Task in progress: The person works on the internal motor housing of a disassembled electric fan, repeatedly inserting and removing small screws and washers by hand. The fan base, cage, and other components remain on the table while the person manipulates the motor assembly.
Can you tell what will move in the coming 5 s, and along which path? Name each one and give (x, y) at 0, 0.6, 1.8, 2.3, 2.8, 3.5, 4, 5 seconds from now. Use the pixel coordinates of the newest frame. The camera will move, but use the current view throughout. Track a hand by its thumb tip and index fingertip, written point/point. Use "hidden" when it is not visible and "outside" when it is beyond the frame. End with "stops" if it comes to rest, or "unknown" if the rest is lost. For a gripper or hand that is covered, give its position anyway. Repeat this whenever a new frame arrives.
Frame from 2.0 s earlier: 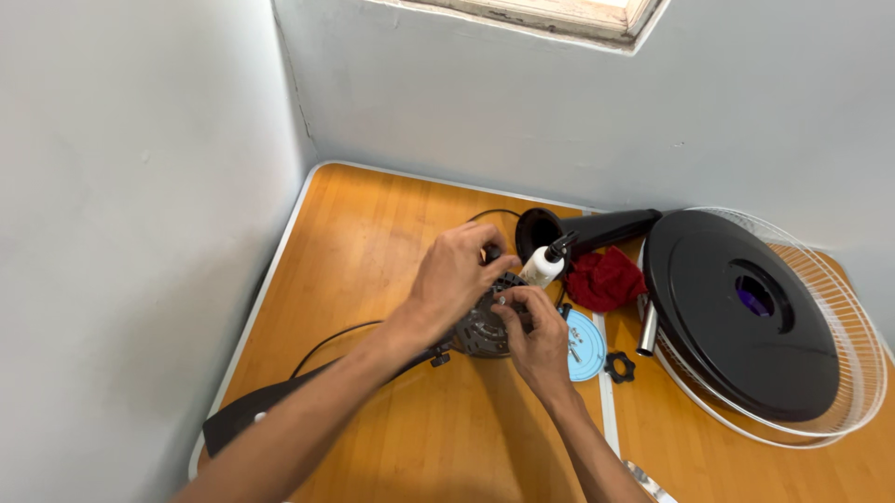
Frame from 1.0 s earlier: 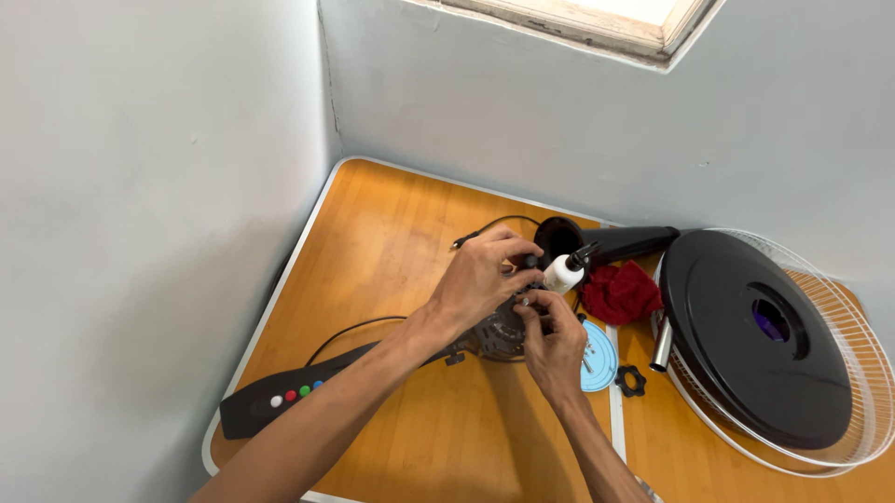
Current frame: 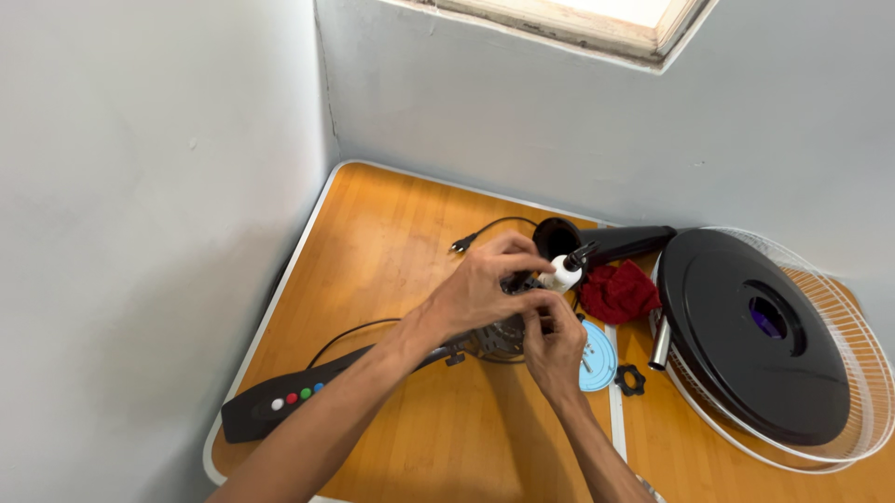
left hand: (542, 296)/(547, 267) (491, 274)/(490, 265) (508, 274)/(491, 266) (502, 273)/(489, 264) (509, 279)/(494, 272) (504, 273)/(490, 265) (504, 275)/(491, 266) (532, 277)/(529, 263)

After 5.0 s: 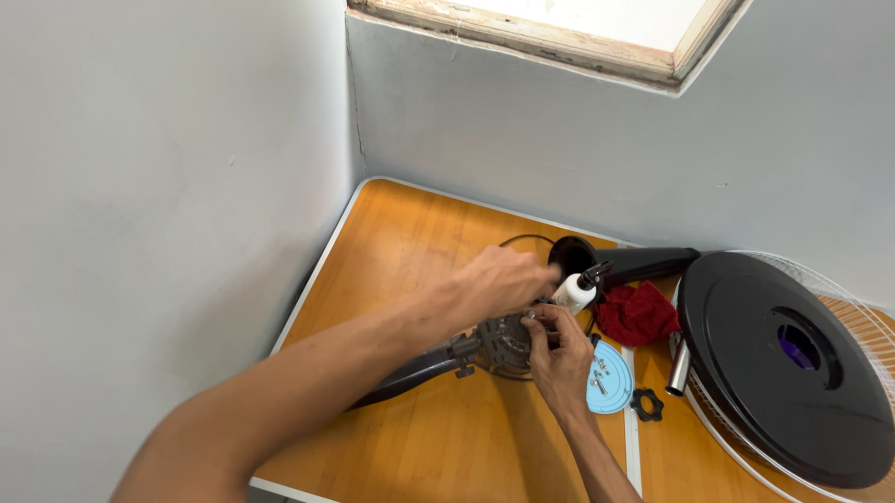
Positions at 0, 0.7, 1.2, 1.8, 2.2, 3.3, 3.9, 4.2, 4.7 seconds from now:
black screwdriver: hidden hidden hidden (487, 234) (453, 278) hidden hidden hidden hidden
black fan motor housing with control column: (506, 338) (505, 338) (504, 339) (504, 330) (501, 324) (504, 335) (514, 328) (517, 327) (515, 320)
left hand: (542, 291)/(539, 277) (528, 277)/(514, 279) (542, 276)/(523, 265) (480, 235)/(468, 235) (447, 290)/(441, 276) (511, 317)/(513, 303) (516, 315)/(516, 302) (515, 315)/(518, 300) (506, 362)/(511, 289)
right hand: (529, 317)/(531, 311) (529, 316)/(531, 312) (529, 316)/(532, 311) (527, 317)/(527, 311) (524, 315)/(525, 310) (519, 315)/(521, 302) (603, 365)/(600, 358) (589, 369)/(594, 364) (596, 337)/(596, 332)

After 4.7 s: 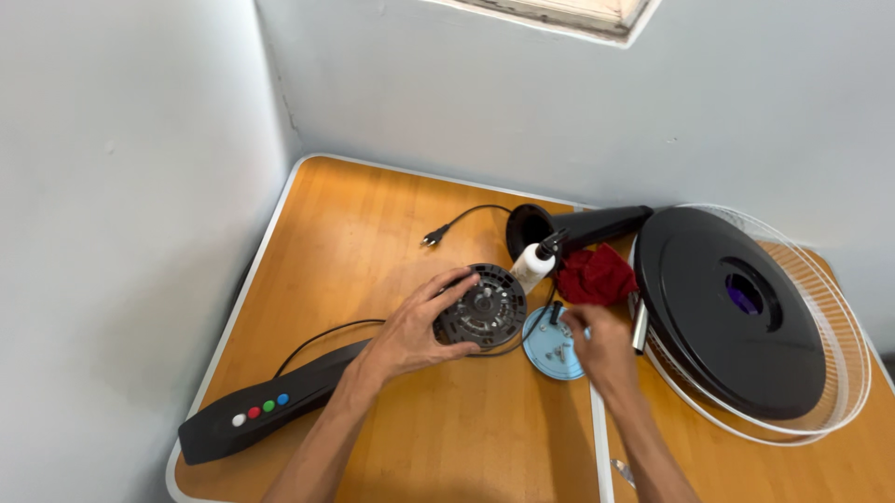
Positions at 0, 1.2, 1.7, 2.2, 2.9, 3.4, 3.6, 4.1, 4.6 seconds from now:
black screwdriver: hidden hidden hidden hidden (452, 282) (421, 275) (409, 252) (442, 277) (441, 274)
left hand: (473, 355)/(473, 277) (475, 349)/(448, 274) (476, 352)/(450, 275) (469, 347)/(463, 310) (437, 312)/(457, 285) (420, 272)/(415, 266) (406, 246)/(398, 245) (456, 289)/(446, 278) (456, 283)/(447, 274)
right hand: (564, 316)/(564, 311) (472, 316)/(469, 307) (484, 307)/(483, 287) (485, 301)/(486, 287) (492, 299)/(493, 289) (487, 297)/(490, 288) (487, 295)/(492, 286) (489, 297)/(494, 290) (491, 302)/(495, 296)

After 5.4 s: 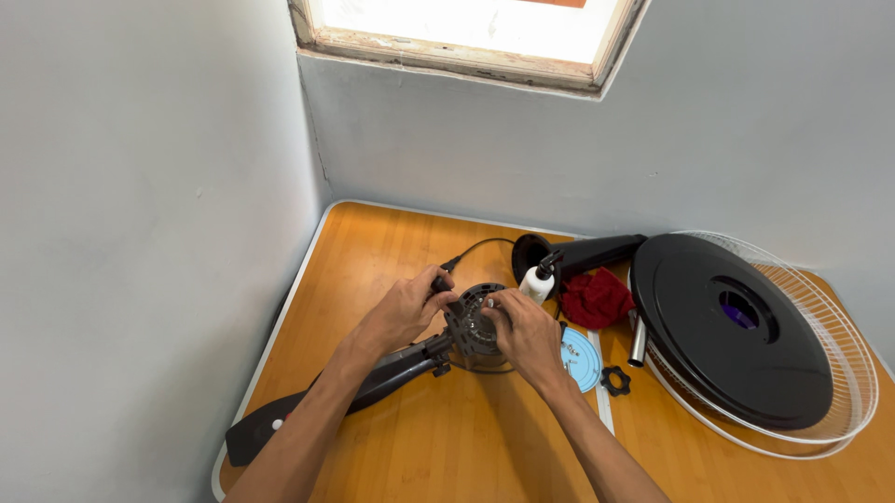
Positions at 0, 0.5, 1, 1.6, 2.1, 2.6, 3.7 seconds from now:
black screwdriver: (442, 288) (456, 296) (460, 292) (476, 292) stops
left hand: (454, 293)/(446, 288) (475, 307)/(454, 295) (473, 304)/(482, 274) (471, 295)/(477, 281) (473, 299)/(479, 278) (464, 295)/(471, 275) (482, 303)/(475, 265)

